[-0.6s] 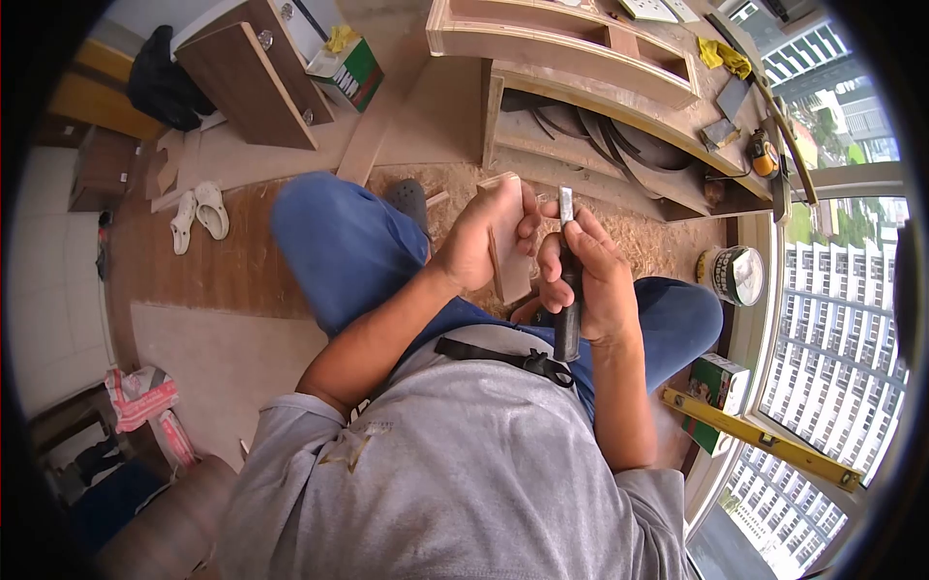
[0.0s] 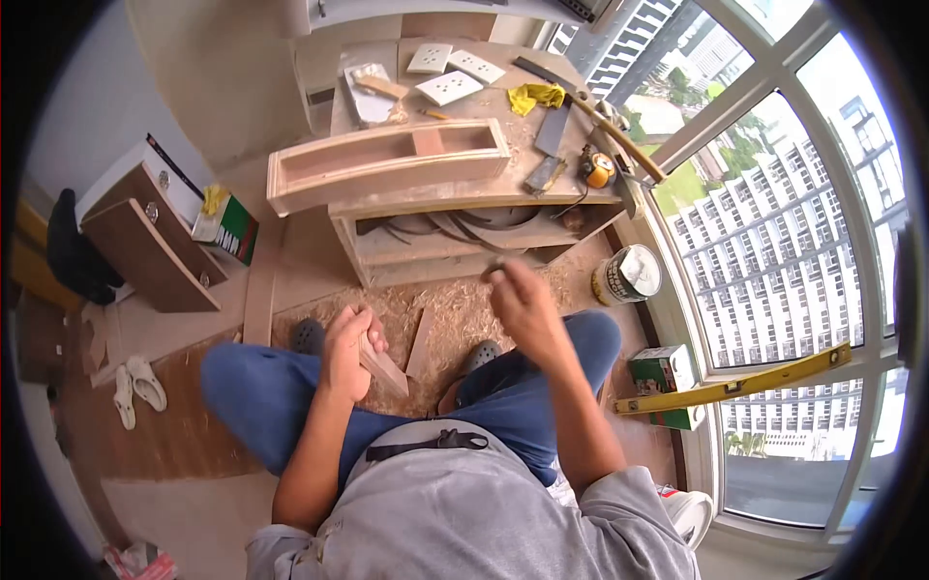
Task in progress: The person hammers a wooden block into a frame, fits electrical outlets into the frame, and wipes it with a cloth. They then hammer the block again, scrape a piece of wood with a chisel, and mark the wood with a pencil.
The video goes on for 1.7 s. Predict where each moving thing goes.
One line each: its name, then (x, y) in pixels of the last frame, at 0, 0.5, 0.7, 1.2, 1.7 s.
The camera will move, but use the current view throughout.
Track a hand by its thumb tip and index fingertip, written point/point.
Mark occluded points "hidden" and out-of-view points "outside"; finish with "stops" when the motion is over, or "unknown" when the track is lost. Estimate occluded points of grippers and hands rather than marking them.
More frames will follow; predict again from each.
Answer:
small flat wooden piece: (380, 362) (399, 354) (380, 350) (354, 304) (403, 282)
black-handled chisel: (495, 271) hidden hidden hidden (508, 128)
yellow pencil: (437, 115) (437, 115) (437, 115) (448, 186) (466, 302)
left hand: (367, 309)/(368, 311) (366, 297)/(375, 299) (347, 291)/(358, 296) (330, 281)/(327, 240) (376, 246)/(371, 218)
right hand: (491, 276)/(484, 271) (525, 112)/(526, 113) (506, 91)/(506, 85) (496, 118)/(490, 113) (440, 294)/(440, 276)

